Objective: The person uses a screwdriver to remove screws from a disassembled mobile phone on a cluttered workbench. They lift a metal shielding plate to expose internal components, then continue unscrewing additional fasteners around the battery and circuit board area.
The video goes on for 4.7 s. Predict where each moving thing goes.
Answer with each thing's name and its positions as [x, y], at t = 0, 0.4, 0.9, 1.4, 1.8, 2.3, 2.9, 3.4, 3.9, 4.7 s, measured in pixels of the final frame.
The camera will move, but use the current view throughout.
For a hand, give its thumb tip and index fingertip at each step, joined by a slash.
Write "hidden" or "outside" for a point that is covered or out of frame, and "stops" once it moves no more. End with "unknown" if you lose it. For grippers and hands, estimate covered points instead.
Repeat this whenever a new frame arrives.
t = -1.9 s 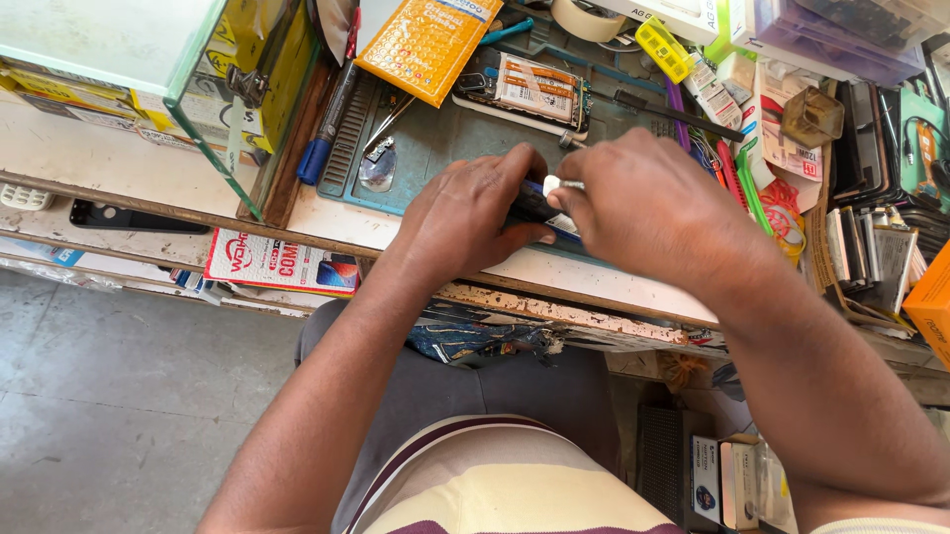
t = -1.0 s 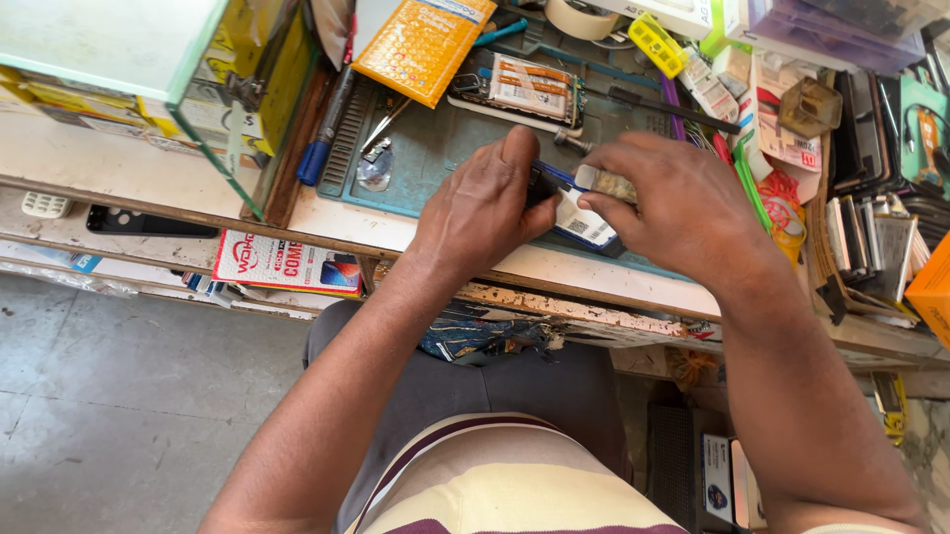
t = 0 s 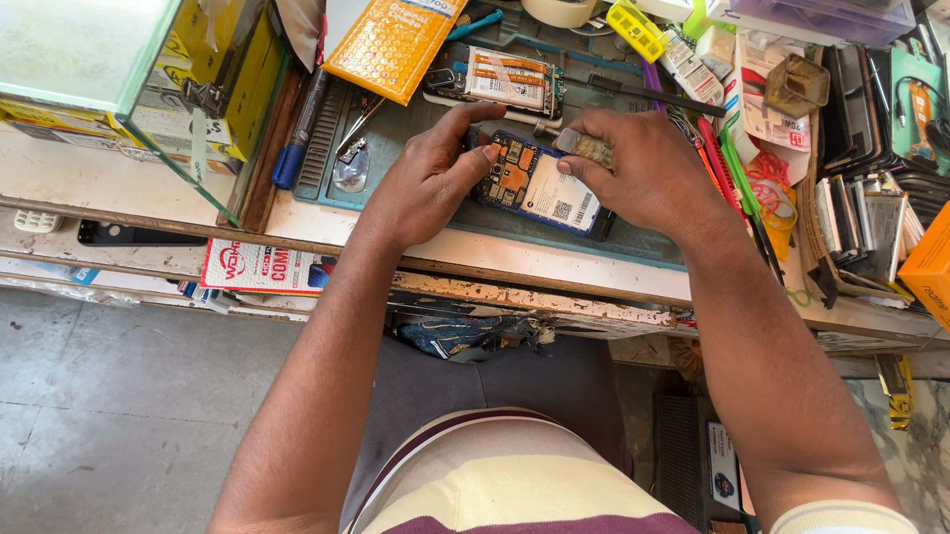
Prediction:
flat worn metal pry tool: [586, 147] [583, 154] [581, 159] [601, 200] [599, 201] [602, 203] [615, 194] [630, 172] [614, 148] [592, 119]
black shielding plate with QR sticker: [479, 144] [472, 137] [468, 140] [473, 143] [468, 148] [457, 142] [456, 142] [458, 144] hidden hidden
left hand: [495, 150]/[499, 110] [484, 145]/[488, 101] [487, 151]/[485, 99] [488, 156]/[488, 103] [489, 161]/[487, 99] [481, 154]/[461, 70] [484, 151]/[453, 68] [471, 160]/[471, 100] [465, 160]/[465, 109] [466, 170]/[460, 111]
right hand: [562, 171]/[573, 135] [560, 178]/[570, 141] [559, 181]/[571, 145] [566, 234]/[572, 162] [562, 240]/[564, 161] [564, 238]/[567, 165] [580, 212]/[580, 160] [610, 188]/[612, 150] [616, 167]/[614, 107] [597, 131]/[596, 97]

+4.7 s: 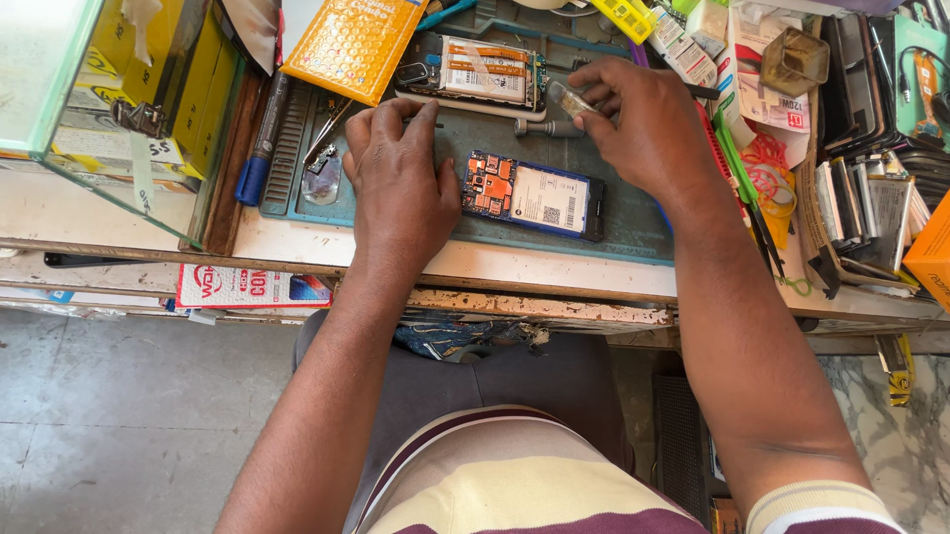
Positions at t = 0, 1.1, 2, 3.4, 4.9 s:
opened phone with orange board and white battery: [533, 196] [530, 193] [527, 195] [533, 196] [508, 187]
silver precision screwdriver: [552, 129] [552, 129] [557, 137] [666, 106] [852, 114]
left hand: [440, 168]/[429, 105] [447, 166]/[454, 124] [501, 210]/[473, 145] [521, 238]/[484, 153] [639, 160]/[655, 107]
right hand: [579, 118]/[577, 81] [580, 217]/[581, 162] [565, 157]/[549, 121] [630, 146]/[665, 84] [785, 126]/[884, 118]

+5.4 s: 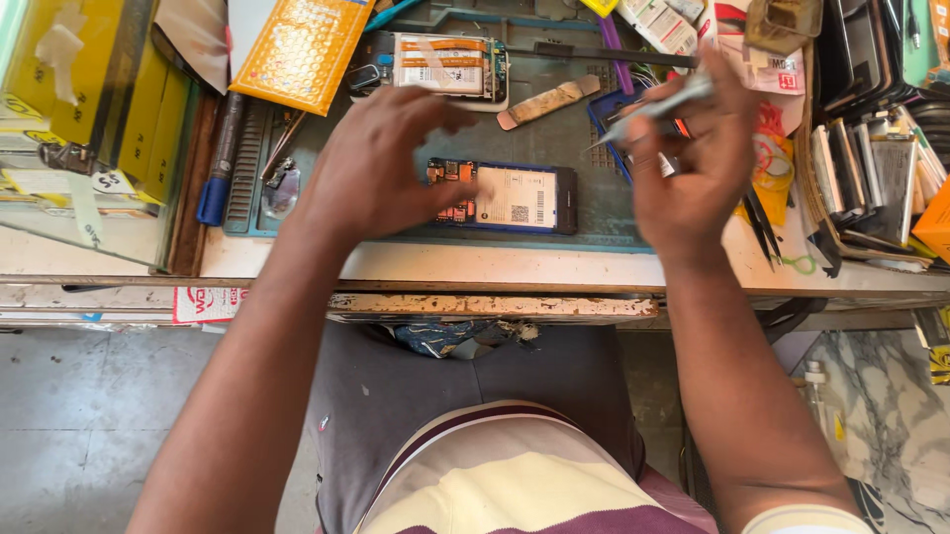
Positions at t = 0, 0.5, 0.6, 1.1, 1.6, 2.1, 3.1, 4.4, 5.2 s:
silver precision screwdriver: [653, 111] [599, 117] [600, 117] [585, 121] [578, 129] [571, 144] [570, 123] [580, 114] [604, 96]
left hand: [485, 196]/[466, 123] [449, 233]/[432, 150] [450, 233]/[432, 149] [458, 237]/[429, 155] [463, 237]/[430, 160] [471, 238]/[436, 161] [465, 239]/[434, 159] [464, 239]/[433, 159] [456, 233]/[430, 155]
right hand: [639, 121]/[709, 62] [581, 134]/[616, 67] [578, 135]/[610, 69] [552, 138]/[585, 78] [542, 153]/[562, 96] [570, 127]/[562, 118] [557, 142]/[550, 67] [566, 145]/[564, 59] [576, 130]/[594, 87]

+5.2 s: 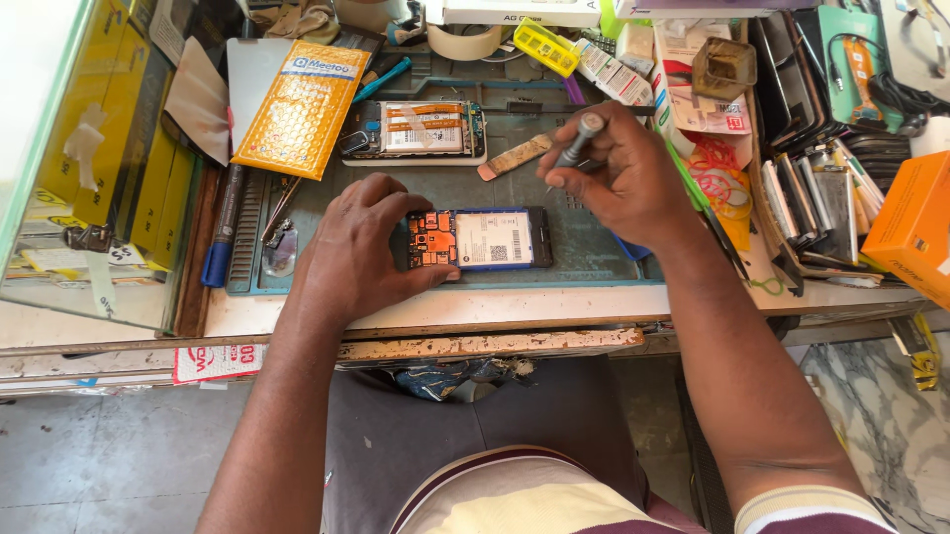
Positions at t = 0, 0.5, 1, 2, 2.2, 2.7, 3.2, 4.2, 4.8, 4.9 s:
silver precision screwdriver: [576, 147] [561, 153] [557, 156] [555, 158] [560, 157] [582, 146] [640, 153] [639, 165] [645, 152] [661, 156]
blue phone back cover: [634, 246] [634, 246] [634, 246] [634, 246] [634, 246] [634, 246] [634, 246] [623, 202] stops
right hand: [554, 177]/[566, 140] [542, 181]/[556, 144] [539, 186]/[550, 148] [538, 187]/[550, 150] [538, 183]/[551, 146] [556, 170]/[575, 131] [628, 165]/[631, 135] [597, 231]/[634, 157] [595, 218]/[640, 157] [606, 217]/[659, 164]

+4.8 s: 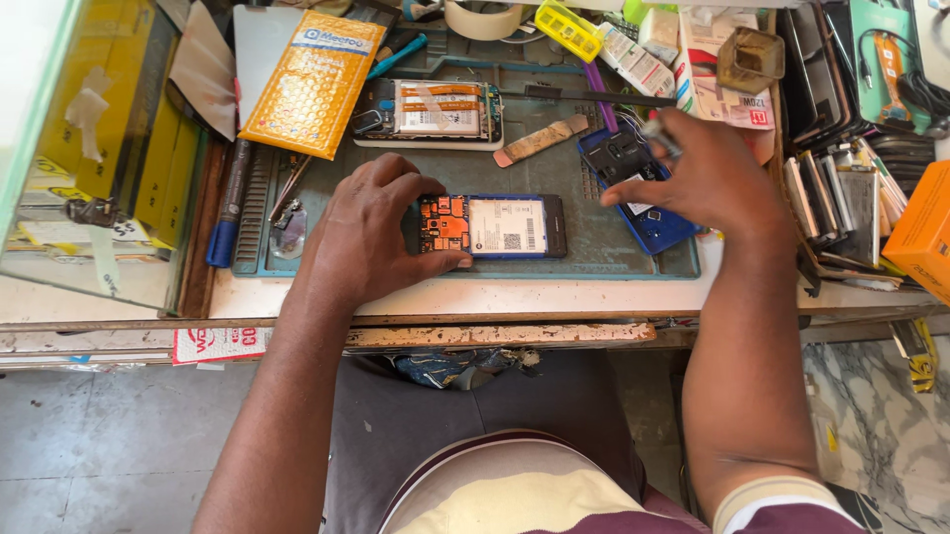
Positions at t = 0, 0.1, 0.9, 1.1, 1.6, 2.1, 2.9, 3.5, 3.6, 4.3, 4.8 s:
flat worn metal pry tool: [540, 139] [540, 139] [540, 139] [540, 139] [529, 139] [514, 122] stops
black shielding plate with QR sticker: [625, 166] [625, 166] [625, 166] [625, 166] [623, 152] [580, 142] [582, 150] stops
silver precision screwdriver: [662, 139] [679, 144] [674, 158] [668, 157] [657, 147] [614, 143] [592, 143] [587, 143] [587, 144] [584, 152] [579, 150]
blue phone back cover: [641, 191] [639, 193] [631, 187] [629, 184] [608, 153] [572, 139] [579, 128] stops
long black cleaning brush: [601, 96] [601, 96] [601, 96] [601, 96] [592, 93] [566, 80] stops
right hand: [608, 206]/[657, 144] [619, 206]/[676, 153] [611, 214]/[691, 164] [609, 208]/[684, 162] [601, 186]/[662, 151] [567, 172]/[626, 152] [581, 156]/[600, 89] [577, 154]/[582, 91] [576, 154]/[583, 91] [572, 169]/[570, 115] [570, 164]/[569, 110]

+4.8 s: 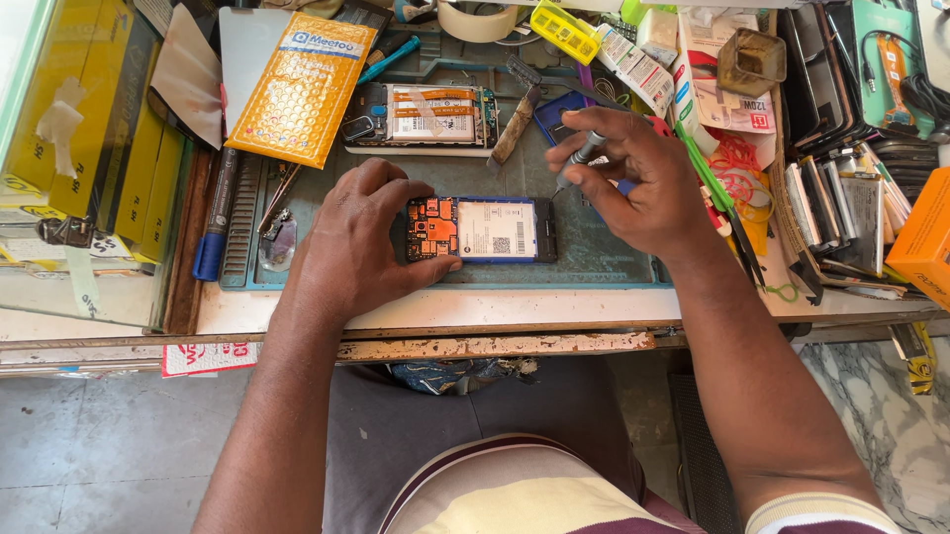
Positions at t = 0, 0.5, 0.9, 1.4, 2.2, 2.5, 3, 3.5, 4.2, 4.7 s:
silver precision screwdriver: [580, 157] [575, 160] [581, 151] [532, 190] [495, 210] [564, 139] [584, 142] [573, 152] [645, 104] [652, 118]
right hand: [571, 172]/[570, 117] [565, 178]/[563, 118] [586, 170]/[568, 109] [574, 178]/[538, 144] [503, 213]/[490, 191] [547, 159]/[557, 140] [584, 143]/[598, 123] [579, 148]/[592, 128] [637, 108]/[666, 67] [631, 121]/[650, 98]

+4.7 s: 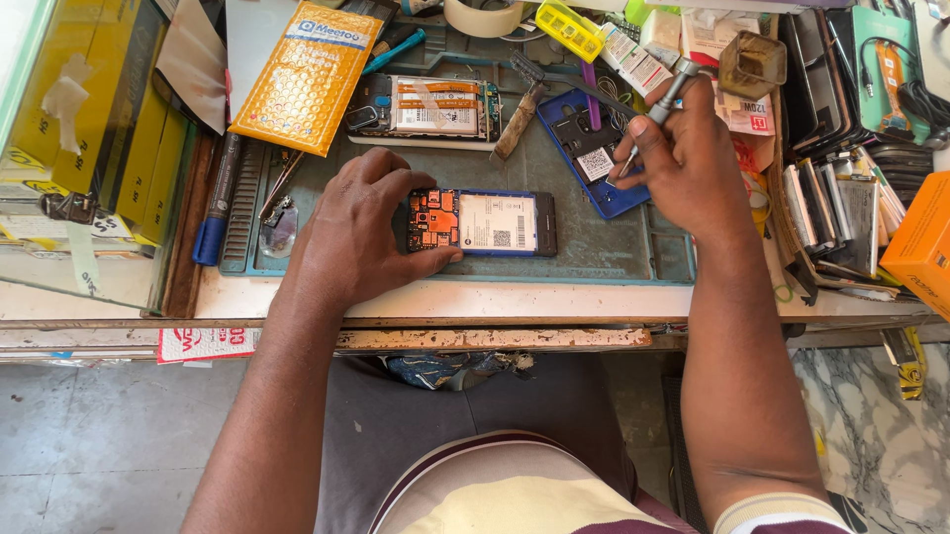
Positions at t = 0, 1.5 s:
silver precision screwdriver: [656, 114] [581, 165]
right hand: [636, 117]/[654, 95] [550, 197]/[570, 133]

